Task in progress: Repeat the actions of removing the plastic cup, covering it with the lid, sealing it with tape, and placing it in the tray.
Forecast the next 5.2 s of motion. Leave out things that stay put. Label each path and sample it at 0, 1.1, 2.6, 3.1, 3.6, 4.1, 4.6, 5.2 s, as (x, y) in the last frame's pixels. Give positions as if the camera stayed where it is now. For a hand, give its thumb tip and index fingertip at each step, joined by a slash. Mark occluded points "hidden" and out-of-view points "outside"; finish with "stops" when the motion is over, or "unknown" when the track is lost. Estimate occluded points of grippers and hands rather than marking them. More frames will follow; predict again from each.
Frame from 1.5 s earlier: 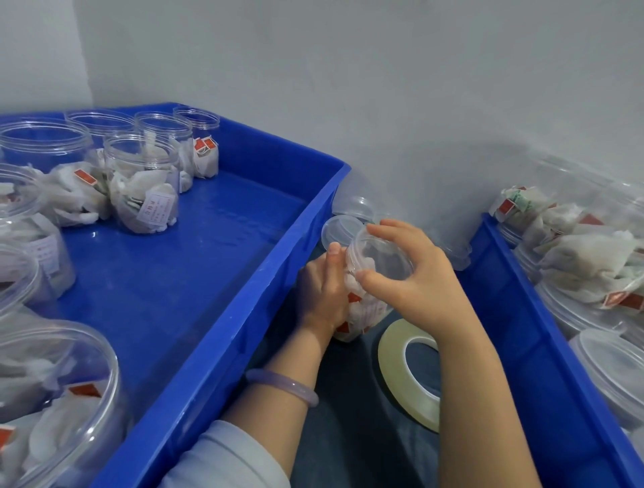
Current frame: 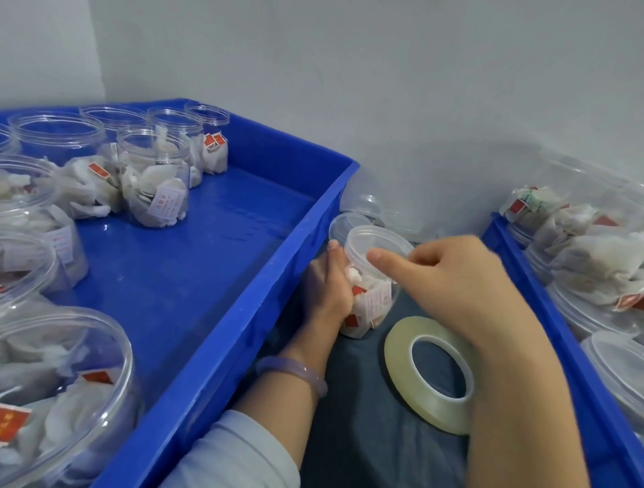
clear plastic jar of tea bags: (368, 294) (376, 284) (376, 284) (387, 292) (376, 289) (379, 289) (376, 296) (390, 320)
clear round plastic lid: (379, 250) (391, 250) (391, 250) (394, 249) (386, 249) (388, 250) (386, 246) (418, 256)
roll of clear yellowish tape: (438, 372) (472, 362) (480, 364) (506, 287) (466, 287) (463, 286) (478, 293) (548, 346)
left hand: (331, 235)/(357, 270) (435, 343)/(429, 310) (407, 331)/(412, 339) (424, 253)/(394, 221) (424, 298)/(380, 236) (427, 296)/(381, 239) (411, 267)/(385, 234) (431, 267)/(425, 245)
right hand: (370, 247)/(389, 269) (421, 343)/(423, 336) (416, 346)/(443, 304) (427, 274)/(430, 276) (408, 275)/(415, 279) (410, 274)/(410, 277) (422, 272)/(441, 267) (465, 284)/(436, 246)

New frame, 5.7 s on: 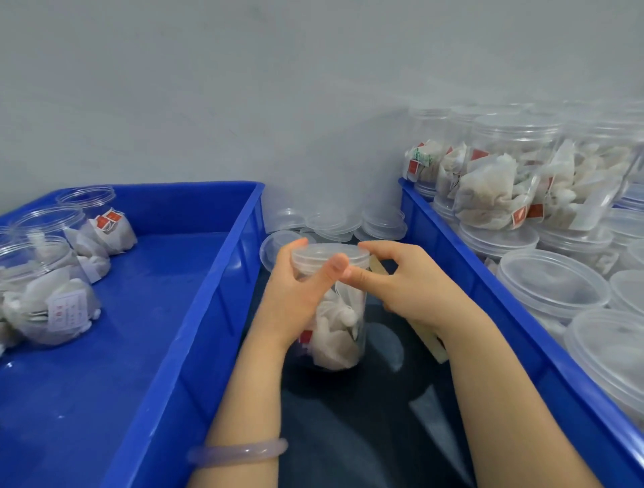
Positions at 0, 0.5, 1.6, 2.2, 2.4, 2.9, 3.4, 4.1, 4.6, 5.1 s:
clear plastic jar of tea bags: (332, 314) (313, 325) (311, 331) (310, 338) (319, 337) (310, 337) (316, 326) (314, 330) (327, 324) (329, 328)
clear round plastic lid: (330, 257) (312, 265) (310, 269) (317, 278) (323, 273) (313, 276) (314, 281) (323, 274) hidden hidden
roll of clear yellowish tape: (409, 308) (402, 302) (398, 319) (393, 338) (389, 338) (393, 331) (388, 331) (390, 320) (394, 319) (377, 290)
left hand: (345, 254)/(316, 235) (302, 242)/(310, 261) (285, 229)/(294, 278) (293, 218)/(301, 263) (312, 221)/(302, 236) (285, 222)/(296, 262) (294, 255)/(308, 255) (365, 326)/(346, 247) (337, 294)/(347, 262) (350, 304)/(352, 265)
right hand: (338, 270)/(332, 247) (340, 281)/(342, 253) (322, 297)/(326, 266) (323, 301)/(324, 293) (306, 312)/(325, 299) (319, 305)/(324, 268) (320, 322)/(315, 270) (341, 325)/(327, 258) (343, 311)/(366, 264) (341, 305)/(363, 255)

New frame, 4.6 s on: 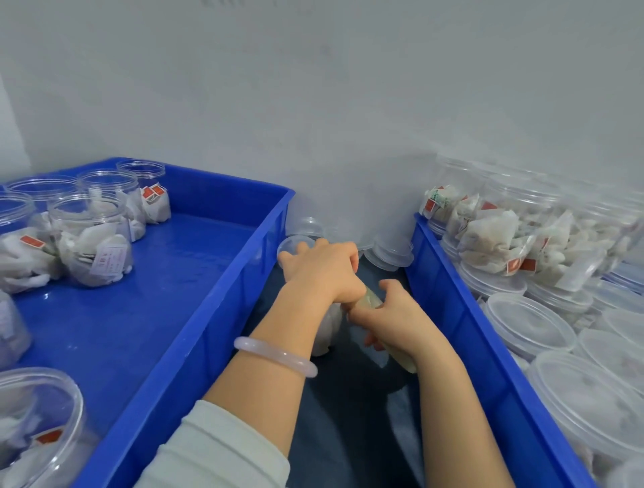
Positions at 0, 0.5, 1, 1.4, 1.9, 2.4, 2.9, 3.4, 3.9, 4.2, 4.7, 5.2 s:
clear plastic jar of tea bags: (327, 322) (327, 328) (322, 314) (317, 302) (319, 300) (318, 300) (320, 303) (322, 295) (619, 294) (516, 266) stops
clear round plastic lid: hidden hidden hidden (323, 260) (322, 262) (321, 263) (324, 267) (325, 251) (619, 212) hidden hidden hidden
roll of clear yellowish tape: (386, 330) (377, 303) (377, 352) (381, 347) stops
clear plastic jar of tea bags: (93, 239) (93, 239) (93, 239) (93, 239) (93, 239) (93, 239) (93, 239) (93, 239) (93, 239) (93, 239) (83, 223) (258, 179)
left hand: (342, 296)/(357, 271) (351, 308)/(359, 276) (345, 275)/(351, 262) (341, 254)/(333, 207) (300, 247)/(316, 247) (300, 251)/(316, 251) (302, 251)/(311, 238) (310, 247)/(321, 228) (577, 190)/(595, 215) (522, 155)/(510, 145) (151, 198)/(146, 189) (267, 111)/(274, 118)
right hand: (345, 312)/(371, 279) (343, 307)/(370, 270) (328, 350)/(335, 328) (331, 306)/(362, 268) (342, 289)/(343, 281) (346, 284)/(345, 287) (362, 239)/(343, 252) (348, 250)/(348, 234) outside/(631, 220) (592, 135)/(578, 129) (170, 176)/(157, 166) (232, 165)/(292, 146)

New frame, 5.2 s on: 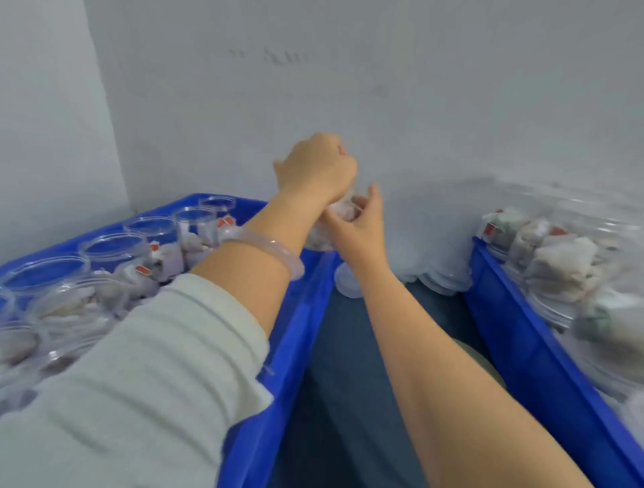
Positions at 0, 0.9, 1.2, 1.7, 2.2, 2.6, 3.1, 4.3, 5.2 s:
roll of clear yellowish tape: (479, 367) (479, 367) (479, 367) (479, 367) (479, 367) (479, 367) (479, 367) (479, 367) (462, 367)
clear plastic jar of tea bags: (330, 216) (382, 308) (383, 316) (384, 338) (381, 340) (383, 339) (383, 339) (381, 345) (374, 325)
clear round plastic lid: hidden hidden (395, 280) (381, 287) (372, 294) (384, 277) (377, 298) (378, 300) (377, 290)
left hand: (337, 157)/(341, 161) (372, 278)/(362, 264) (363, 274)/(357, 260) (349, 287)/(375, 295) (337, 291)/(366, 307) (345, 292)/(371, 299) (339, 291)/(368, 313) (343, 298)/(364, 315) (452, 393)/(438, 330)
right hand: (308, 206)/(355, 183) (372, 280)/(382, 270) (412, 272)/(403, 269) (350, 294)/(360, 266) (342, 309)/(341, 282) (353, 283)/(362, 254) (352, 296)/(352, 275) (352, 308)/(381, 266) (456, 354)/(434, 340)

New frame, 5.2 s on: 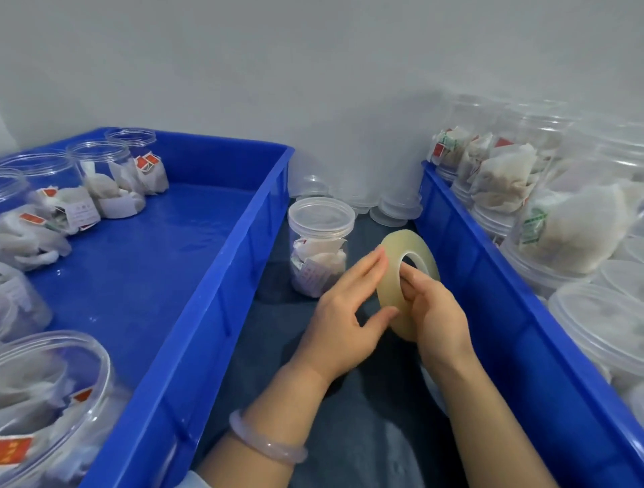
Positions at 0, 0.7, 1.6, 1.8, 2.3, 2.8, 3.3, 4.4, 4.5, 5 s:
roll of clear yellowish tape: (409, 284) (409, 285) (413, 286) (412, 287) (407, 287) (395, 280) (382, 234) (390, 260) (387, 246) (418, 254)
clear plastic jar of tea bags: (319, 255) (319, 255) (319, 255) (319, 255) (319, 255) (319, 255) (324, 249) (329, 261) (321, 264) (342, 271)
clear round plastic lid: (321, 216) (321, 216) (321, 216) (321, 216) (321, 216) (321, 216) (321, 216) (330, 218) (320, 217) (343, 212)
left hand: (398, 309)/(384, 249) (390, 312)/(386, 305) (378, 300)/(386, 282) (367, 289)/(377, 284) (374, 302)/(370, 306) (366, 280)/(365, 287) (372, 259)/(331, 200) (355, 235)/(328, 215) (339, 227)/(317, 210) (343, 216)/(339, 194)
right hand: (402, 270)/(378, 257) (394, 277)/(369, 275) (398, 284)/(373, 280) (392, 309)/(374, 291) (370, 303)/(380, 255) (373, 287)/(366, 270) (359, 237)/(358, 241) (349, 234)/(369, 229) (358, 238)/(364, 224) (385, 216)/(374, 193)

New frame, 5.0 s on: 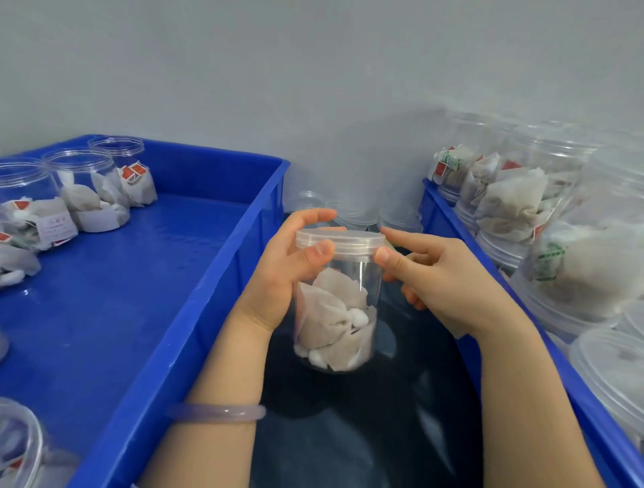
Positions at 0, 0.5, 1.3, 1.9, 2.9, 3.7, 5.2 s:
roll of clear yellowish tape: (423, 292) (408, 307) (403, 267) (420, 296) (402, 278) (388, 303) (401, 335)
clear plastic jar of tea bags: (337, 305) (320, 303) (309, 295) (339, 308) (329, 314) (319, 313) (325, 290)
clear round plastic lid: (340, 239) (330, 250) (311, 237) (339, 243) (333, 255) hidden (324, 248)
left hand: (339, 249)/(336, 219) (368, 279)/(329, 213) (350, 243)/(291, 193) (353, 260)/(334, 207) (345, 259)/(319, 222) (340, 299)/(346, 250) (284, 246)/(310, 244)
right hand: (387, 251)/(374, 219) (353, 264)/(337, 237) (378, 247)/(377, 237) (388, 251)/(375, 205) (377, 272)/(367, 244) (348, 303)/(352, 248) (358, 277)/(355, 271)

